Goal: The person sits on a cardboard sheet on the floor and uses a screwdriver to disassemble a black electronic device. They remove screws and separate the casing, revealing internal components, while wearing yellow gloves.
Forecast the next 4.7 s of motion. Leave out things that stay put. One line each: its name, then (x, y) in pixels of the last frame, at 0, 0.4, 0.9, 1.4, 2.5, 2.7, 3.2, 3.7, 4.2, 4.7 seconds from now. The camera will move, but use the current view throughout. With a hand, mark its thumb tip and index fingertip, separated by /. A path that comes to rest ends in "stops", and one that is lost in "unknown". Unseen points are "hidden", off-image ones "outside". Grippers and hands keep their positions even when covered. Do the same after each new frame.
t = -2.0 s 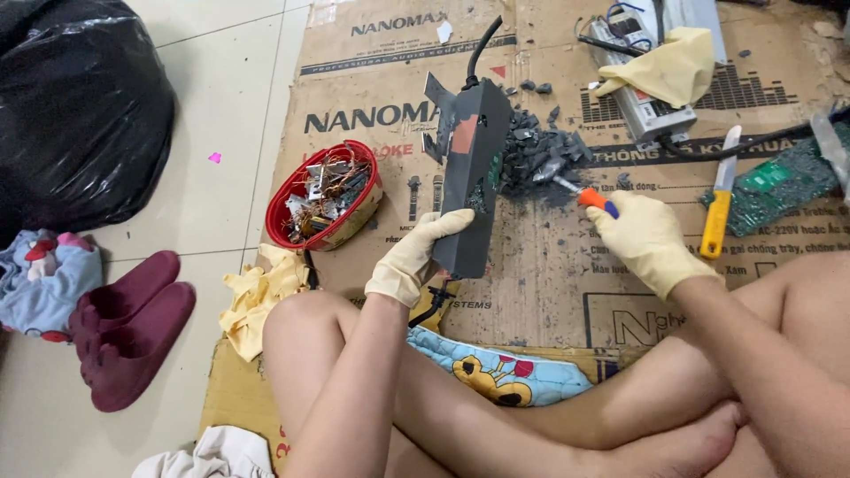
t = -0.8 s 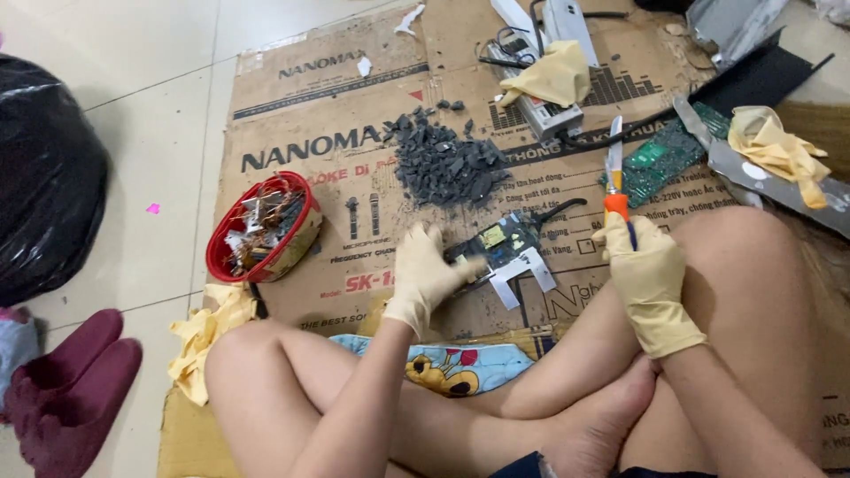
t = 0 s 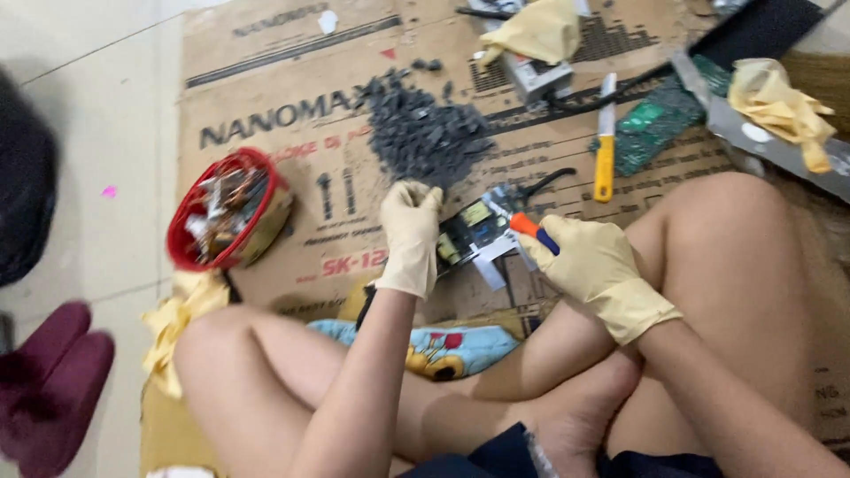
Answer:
black electronic device with circuit board and cables: (475, 227) (475, 227) (475, 227) (475, 227) (452, 221) (457, 224) (450, 228) (456, 223) (449, 228) (450, 228)
orange and blue screwdriver: (526, 227) (504, 244) (502, 247) (502, 256) (511, 236) (516, 229) (518, 224) (510, 231) (505, 223) (503, 220)
left hand: (436, 195)/(425, 195) (439, 263)/(430, 264) (442, 271)/(447, 256) (449, 256)/(457, 275) (417, 264)/(418, 273) (427, 270)/(430, 269) (440, 249)/(401, 223) (495, 248)/(441, 199) (492, 257)/(441, 209) (492, 259)/(444, 217)
right hand: (527, 244)/(547, 235) (514, 222)/(493, 252) (480, 261)/(480, 252) (485, 264)/(475, 274) (521, 209)/(517, 197) (513, 249)/(533, 213) (527, 240)/(534, 225) (514, 239)/(511, 224) (512, 227)/(512, 215) (506, 220)/(506, 202)

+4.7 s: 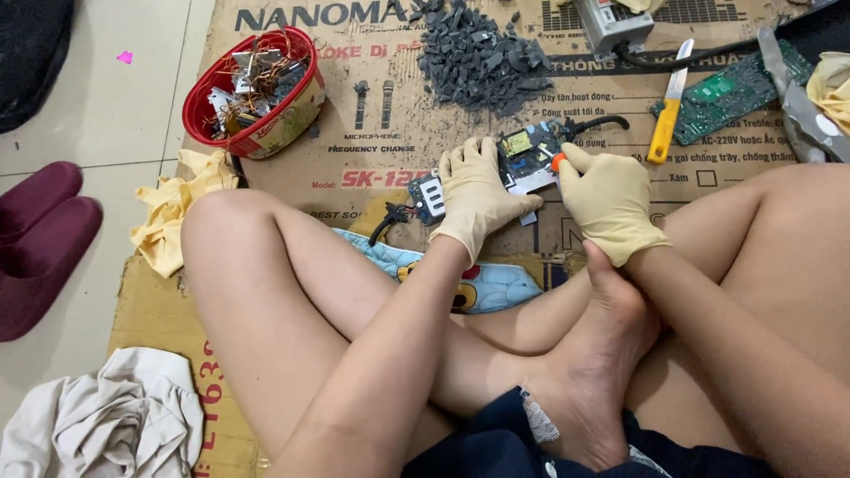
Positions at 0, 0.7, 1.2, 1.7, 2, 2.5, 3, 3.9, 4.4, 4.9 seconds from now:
black electronic device with circuit board and cables: (489, 170) (492, 167) (490, 168) (486, 174) (485, 183) (486, 185) (483, 183) (482, 168) (473, 164) (475, 163)
orange and blue screwdriver: (559, 163) (571, 166) (567, 163) (574, 160) (588, 177) (566, 182) (568, 187) (593, 164) (571, 192) (574, 186)
left hand: (539, 203)/(495, 150) (535, 201)/(493, 144) (536, 198)/(494, 148) (538, 199)/(493, 153) (532, 217)/(496, 162) (528, 219)/(498, 166) (528, 217)/(496, 164) (495, 208)/(501, 149) (510, 149)/(500, 147) (512, 155)/(505, 144)
right hand: (564, 162)/(566, 144) (572, 143)/(572, 168) (567, 160)/(566, 151) (572, 163)/(589, 168) (582, 183)/(603, 183) (559, 186)/(584, 192) (560, 187)/(576, 206) (594, 147)/(597, 176) (561, 198)/(606, 217) (565, 183)/(586, 210)

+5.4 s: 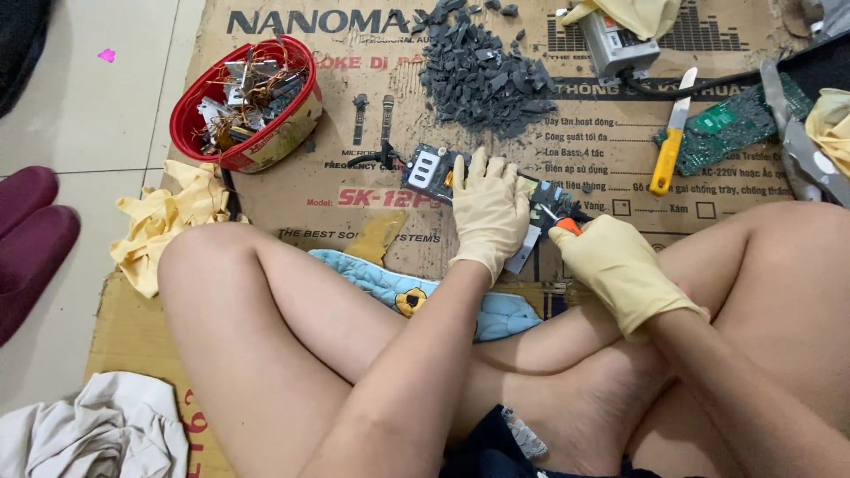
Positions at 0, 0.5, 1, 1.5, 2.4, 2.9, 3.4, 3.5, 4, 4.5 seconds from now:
black electronic device with circuit board and cables: (485, 190) (491, 188) (487, 188) (488, 189) (486, 185) (484, 185) (482, 201) (482, 202) (478, 206) (478, 209)
orange and blue screwdriver: (567, 227) (562, 227) (559, 226) (558, 234) (563, 230) (591, 210) (588, 205) (589, 205) (609, 191) (657, 202)
left hand: (525, 190)/(513, 171) (525, 185)/(518, 170) (524, 186)/(517, 166) (522, 188)/(516, 169) (523, 182)/(516, 162) (522, 180)/(513, 163) (544, 225)/(542, 190) (544, 225)/(541, 199) (520, 224)/(534, 200) (526, 226)/(534, 208)
right hand: (558, 227)/(578, 255) (546, 231)/(566, 248) (547, 225)/(557, 270) (546, 218)/(553, 265) (553, 218)/(555, 257) (564, 209)/(584, 230) (565, 205)/(582, 230) (569, 201)/(582, 235) (595, 187)/(589, 220) (696, 163)/(625, 174)

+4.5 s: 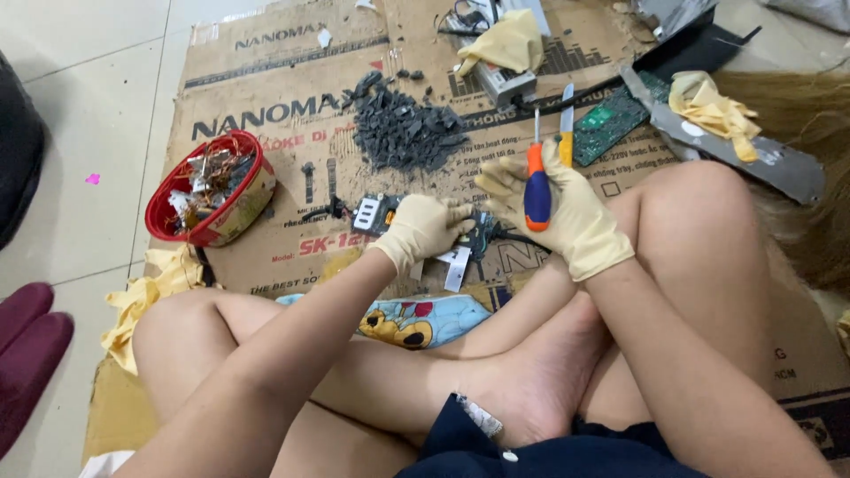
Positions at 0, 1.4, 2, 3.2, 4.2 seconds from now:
orange and blue screwdriver: (537, 173) (503, 189) (480, 202) (501, 180) (506, 179)
right hand: (552, 136)/(507, 157) (487, 169)/(476, 187) (457, 210)/(457, 197) (501, 153)/(481, 181) (517, 151)/(488, 186)

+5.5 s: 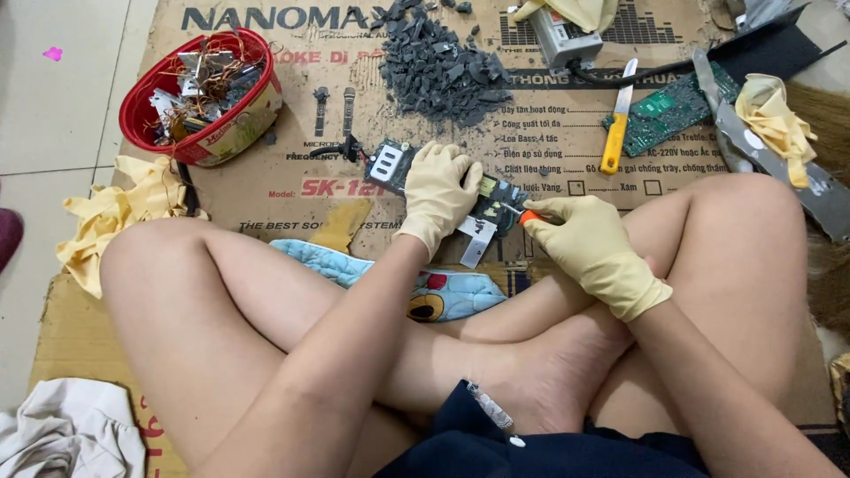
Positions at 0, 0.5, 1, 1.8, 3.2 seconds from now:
right hand: (527, 225)/(528, 207) (523, 227)/(527, 212) (526, 226)/(529, 212) (531, 211)/(525, 204) (536, 208)/(535, 204)

